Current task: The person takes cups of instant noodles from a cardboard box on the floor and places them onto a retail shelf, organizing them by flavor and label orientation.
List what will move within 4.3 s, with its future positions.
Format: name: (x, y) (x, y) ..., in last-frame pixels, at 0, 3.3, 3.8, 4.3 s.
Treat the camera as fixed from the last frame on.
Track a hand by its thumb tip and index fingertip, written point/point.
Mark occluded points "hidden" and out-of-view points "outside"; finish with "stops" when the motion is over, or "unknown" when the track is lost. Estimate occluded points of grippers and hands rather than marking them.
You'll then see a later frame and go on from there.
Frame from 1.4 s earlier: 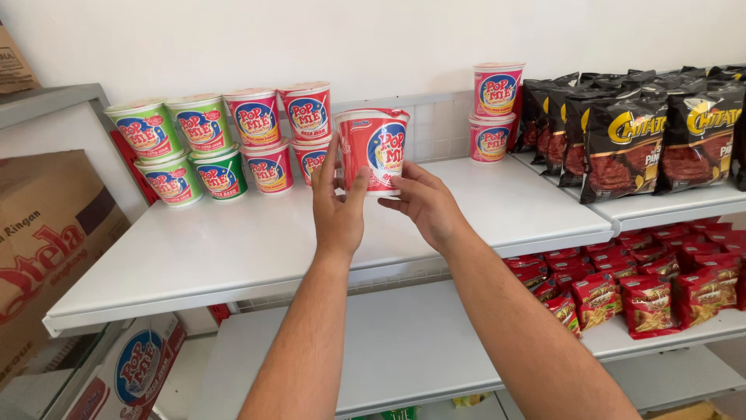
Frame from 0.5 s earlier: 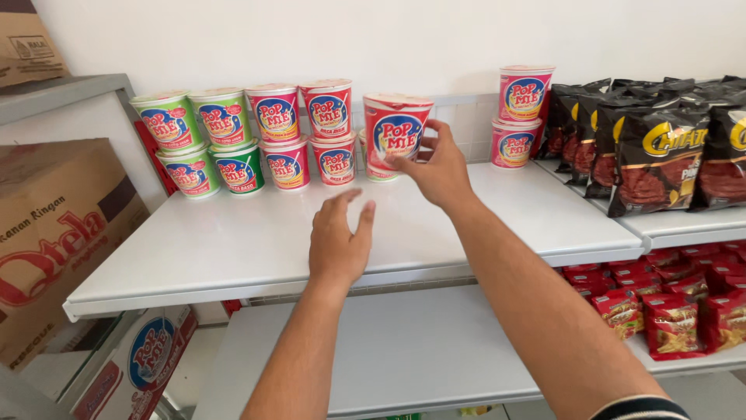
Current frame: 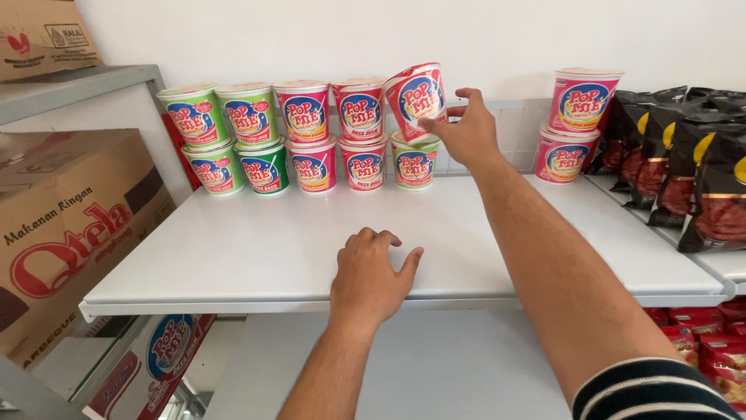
right hand: (421, 122)/(459, 96) outside outside outside

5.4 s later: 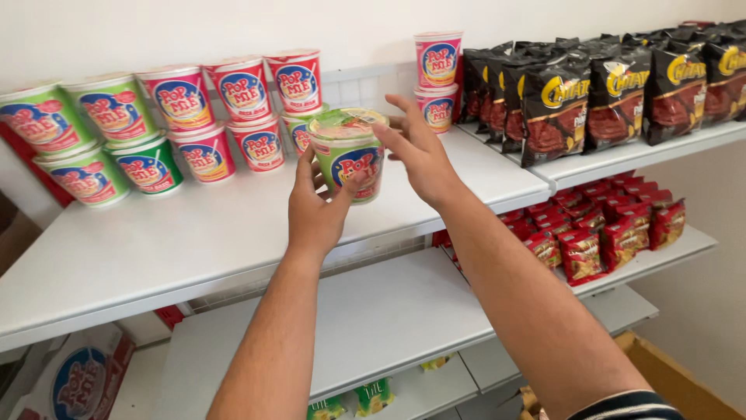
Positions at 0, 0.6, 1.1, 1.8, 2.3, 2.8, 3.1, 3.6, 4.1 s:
light green Pop Mie noodle cup: (350, 155) (315, 146) (304, 137) (308, 134) (355, 147) (364, 142) (361, 133) (354, 125) (355, 123)
left hand: (368, 179)/(316, 146) (308, 152)/(289, 139) (271, 141)/(292, 142) (291, 135)/(275, 136) (318, 170)/(302, 149) (330, 212)/(319, 199) stops
right hand: (373, 135)/(387, 98) (340, 166)/(343, 131) (327, 168)/(343, 125) (329, 158)/(334, 136) (341, 179)/(381, 135) (354, 173)/(387, 141) (353, 158)/(382, 131) (350, 150)/(378, 123) (354, 146)/(381, 121)

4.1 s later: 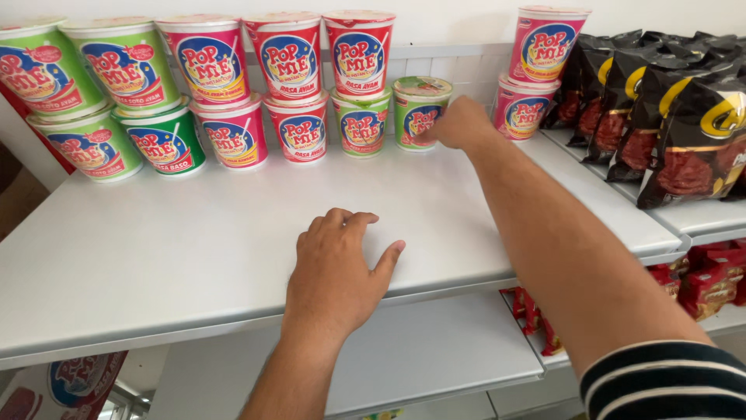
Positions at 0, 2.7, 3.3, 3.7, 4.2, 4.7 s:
dark green Pop Mie noodle cup: hidden outside outside (463, 187) (370, 141) (361, 138)
left hand: (393, 244)/(370, 224) outside (694, 350)/(663, 261) (513, 244)/(423, 143) (406, 152)/(333, 113) (317, 126)/(340, 119)
right hand: (415, 142)/(453, 113) outside outside (441, 181)/(488, 107) (406, 167)/(402, 113) (381, 169)/(420, 117)

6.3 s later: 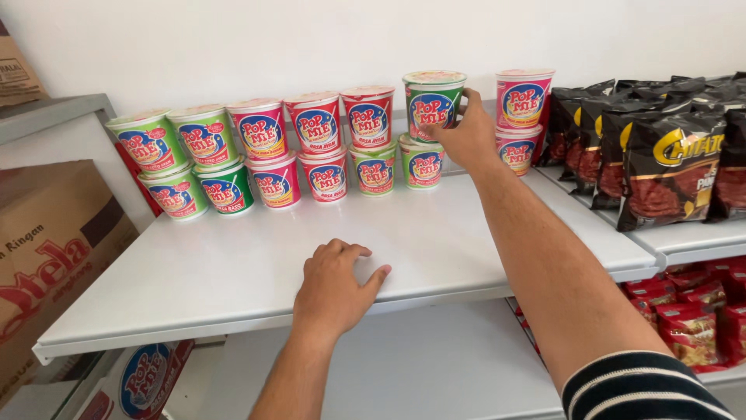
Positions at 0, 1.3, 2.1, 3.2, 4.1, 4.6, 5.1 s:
dark green Pop Mie noodle cup: (434, 106) (419, 109) hidden hidden hidden (428, 114) (428, 114)
red Pop Mie noodle cup: outside outside outside outside outside (651, 256) (411, 209)
left hand: (383, 269)/(367, 257) (383, 266)/(365, 260) outside outside outside/(744, 337) (638, 289)/(583, 214) (422, 229)/(376, 189)
right hand: (427, 131)/(465, 92) (408, 127)/(438, 103) (734, 346)/outside outside outside (629, 244)/(678, 195) (435, 236)/(445, 187)

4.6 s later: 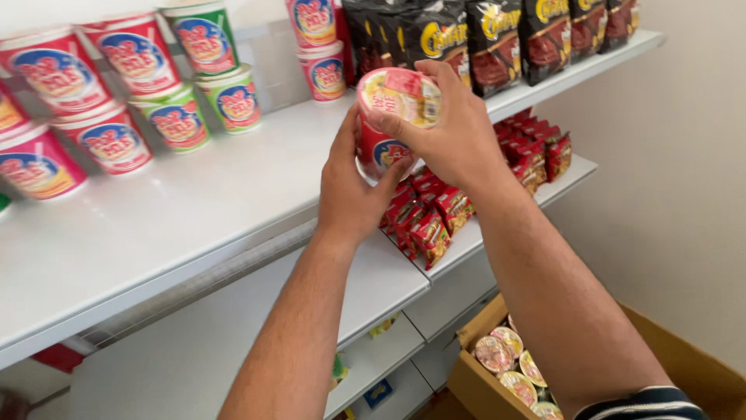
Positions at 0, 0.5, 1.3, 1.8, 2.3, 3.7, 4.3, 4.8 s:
red Pop Mie noodle cup: (394, 121) (176, 138) (109, 125) (103, 122) (125, 111) (291, 91) (280, 83) (277, 86)
left hand: (406, 158)/(354, 104) (200, 157)/(137, 127) (80, 130)/(98, 122) (92, 130)/(86, 123) (118, 129)/(70, 107) (200, 212)/(175, 199) (204, 222)/(178, 201) (204, 223)/(178, 203)
right hand: (381, 117)/(416, 69) (228, 164)/(226, 110) (159, 176)/(180, 105) (142, 178)/(173, 101) (167, 159)/(172, 116) (292, 113)/(321, 73) (276, 108)/(311, 83) (277, 95)/(303, 90)

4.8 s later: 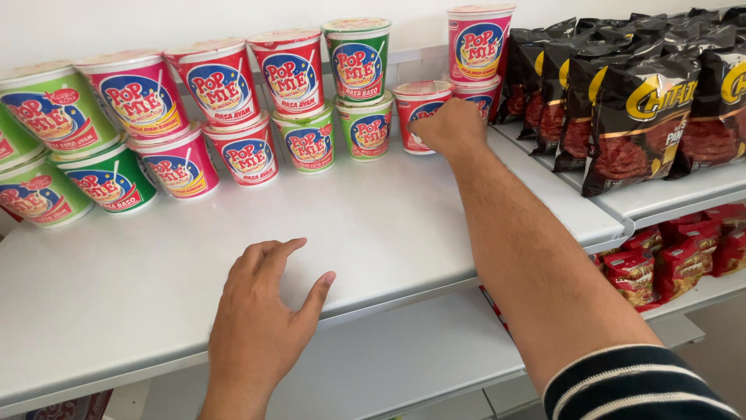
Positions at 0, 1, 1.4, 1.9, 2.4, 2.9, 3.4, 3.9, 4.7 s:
left hand: (326, 276)/(303, 243) (325, 279)/(302, 242) (325, 276)/(301, 240) (329, 273)/(303, 241) (340, 306)/(333, 285) outside outside outside outside/(703, 338)
right hand: (417, 126)/(445, 122) (420, 108)/(409, 94) (408, 100)/(406, 89) (417, 110)/(405, 85) (685, 223)/(684, 212) (655, 414)/(688, 397) outside outside outside

